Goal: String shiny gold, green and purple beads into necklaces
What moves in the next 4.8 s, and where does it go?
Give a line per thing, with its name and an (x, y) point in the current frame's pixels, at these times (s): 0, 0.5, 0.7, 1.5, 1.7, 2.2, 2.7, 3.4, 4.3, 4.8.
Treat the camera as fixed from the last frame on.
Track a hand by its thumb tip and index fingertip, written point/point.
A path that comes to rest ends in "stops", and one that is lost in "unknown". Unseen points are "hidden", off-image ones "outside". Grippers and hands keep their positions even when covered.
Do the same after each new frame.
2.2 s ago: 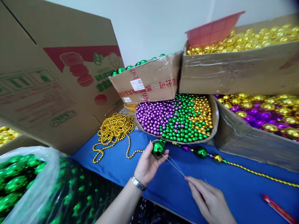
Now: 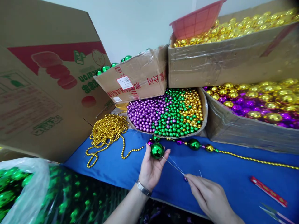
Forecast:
long beading needle: (174, 167) (178, 168) (178, 167) (181, 168) (179, 149) (184, 145) (189, 141) hidden hidden hidden
large green bead: (157, 151) (167, 156) (167, 156) (172, 158) (187, 159) (192, 157) (197, 154) (193, 160) stops
small gold bead: hidden hidden hidden hidden hidden hidden (180, 125) (190, 152) hidden hidden
left hand: (151, 145)/(158, 143) (162, 153)/(165, 147) (162, 153)/(164, 146) (169, 155)/(169, 147) (173, 140)/(176, 132) (194, 110)/(197, 110) (180, 124)/(182, 122) (191, 147)/(191, 147) (254, 96)/(253, 98) (247, 99)/(248, 94)
right hand: (193, 184)/(185, 177) (190, 180)/(183, 174) (189, 178)/(182, 172) (188, 177)/(181, 171) (195, 171)/(192, 175) unknown

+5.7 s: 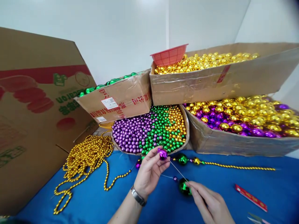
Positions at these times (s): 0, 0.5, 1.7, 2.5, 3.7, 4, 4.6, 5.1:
long beading needle: (178, 170) (176, 172) (180, 162) (181, 160) (200, 154) (186, 162) (178, 165) (183, 160)
medium purple bead: (163, 155) (160, 154) (189, 175) (191, 172) (208, 173) (198, 178) (192, 178) (192, 177)
small green bead: hidden hidden hidden (173, 147) (204, 163) (190, 168) (183, 170) (184, 169)
medium gold bead: hidden hidden hidden hidden (190, 126) (175, 148) (169, 156) (178, 162)
left hand: (160, 155)/(160, 148) (156, 154)/(158, 152) (167, 148)/(167, 143) (173, 146)/(175, 145) (190, 122)/(191, 120) (175, 148)/(174, 141) (173, 160)/(174, 148) (185, 167)/(179, 156)
right hand: (193, 194)/(186, 185) (192, 196)/(186, 187) (197, 190)/(192, 183) (198, 185)/(192, 180) (213, 185)/(210, 190) (205, 192)/(201, 191) (202, 193)/(196, 184) (201, 186)/(195, 174)

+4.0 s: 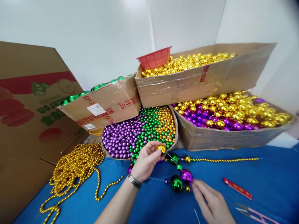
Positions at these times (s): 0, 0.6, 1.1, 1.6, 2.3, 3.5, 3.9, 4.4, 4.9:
long beading needle: (175, 162) (169, 166) (173, 160) (178, 155) hidden hidden hidden hidden hidden
small gold bead: (188, 189) (188, 189) (188, 189) (187, 190) (187, 189) (187, 189) (187, 188) (186, 187) (147, 185)
medium purple bead: (186, 177) (181, 177) (181, 177) (192, 177) (188, 176) (188, 178) (190, 176) (196, 181) (193, 183)
small green bead: (179, 167) (173, 170) (174, 170) (187, 169) (180, 169) (181, 170) (183, 169) hidden hidden
medium gold bead: (162, 150) (155, 159) (164, 164) (181, 162) (173, 162) (173, 163) (176, 162) (189, 173) (198, 176)
small purple bead: hidden hidden hidden hidden (160, 149) (161, 152) (169, 155) hidden hidden
left hand: (161, 150)/(161, 143) (159, 162)/(161, 150) (171, 168)/(166, 157) (150, 149)/(152, 144) (159, 149)/(162, 146) (160, 150)/(161, 148) (170, 157)/(168, 153) (186, 164)/(185, 166) (202, 150)/(200, 151)
right hand: (193, 190)/(190, 189) (191, 191)/(185, 183) (190, 184)/(185, 173) (198, 181)/(193, 167) (197, 180)/(191, 167) (197, 182)/(191, 170) (196, 181)/(192, 169) (201, 190)/(194, 173) (199, 172)/(193, 169)

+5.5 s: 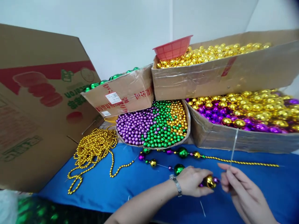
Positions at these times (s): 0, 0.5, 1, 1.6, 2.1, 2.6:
long beading needle: (234, 148) (271, 147) (259, 146) (274, 148) (226, 147) (229, 151)
large green bead: (179, 170) (153, 168) (148, 167) stops
medium purple bead: (201, 184) hidden hidden (162, 172) stops
small green bead: hidden (178, 174) hidden hidden (170, 172) (170, 172)
medium gold bead: (210, 182) (185, 174) (177, 171) stops
small purple bead: (216, 180) (195, 174) (183, 175) stops
left hand: (215, 195)/(216, 175) (177, 179)/(175, 173) (179, 188)/(179, 163) (187, 191)/(191, 179) (203, 179)/(204, 169) (194, 205)/(192, 204)
right hand: (227, 175)/(221, 166) (257, 168)/(251, 164) (243, 168)/(237, 162) (257, 171)/(252, 166) (222, 172)/(214, 167) (220, 170)/(214, 166)

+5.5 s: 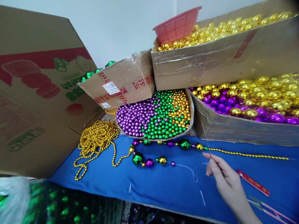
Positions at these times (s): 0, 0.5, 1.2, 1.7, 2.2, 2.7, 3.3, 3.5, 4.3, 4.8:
long beading needle: (206, 141) (203, 142) (171, 163) (172, 171) (173, 172) (170, 155) (181, 147) (184, 144) (188, 140) (194, 139)
large green bead: hidden hidden (146, 147) (155, 152) (159, 156) (178, 166) (190, 159) (192, 156) (196, 152) (194, 157)
small gold bead: hidden hidden hidden hidden hidden hidden hidden hidden (184, 127) (192, 148)
right hand: (210, 164)/(205, 155) (209, 166)/(203, 156) (186, 186)/(180, 178) (188, 191)/(180, 183) (185, 189)/(177, 182) (188, 182)/(182, 179) (198, 174)/(193, 169) (201, 170)/(196, 167) (204, 167)/(199, 164) (202, 166)/(198, 160)

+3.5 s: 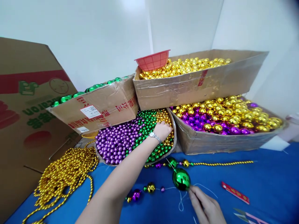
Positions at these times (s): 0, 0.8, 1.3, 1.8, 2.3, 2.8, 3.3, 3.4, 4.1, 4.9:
long beading needle: (172, 167) (175, 161) (180, 159) (185, 157) (190, 155) (179, 164) (176, 164) (176, 165) (177, 172) (172, 160)
large green bead: (181, 179) (184, 174) (183, 179) (186, 176) (188, 183) stops
small gold bead: hidden (169, 150) (179, 171) hidden hidden hidden hidden hidden hidden hidden
medium purple bead: hidden hidden hidden hidden hidden (166, 145) (162, 150) (162, 151) (166, 159) (181, 171)
left hand: (169, 132)/(170, 134) (167, 149)/(168, 147) (179, 166)/(179, 169) (193, 125)/(194, 130) (197, 122)/(193, 120) (164, 143)/(167, 139) (161, 148)/(163, 143) (161, 148)/(163, 143) (169, 162)/(168, 151) (163, 138)/(164, 139)
right hand: (191, 196)/(186, 192) (193, 190)/(188, 188) (192, 188)/(188, 182) (192, 165)/(185, 163) (194, 167)/(186, 167) (190, 184)/(183, 177) stops

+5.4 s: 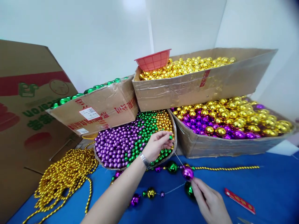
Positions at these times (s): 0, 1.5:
left hand: (170, 137)/(173, 136) (206, 123)/(207, 119)

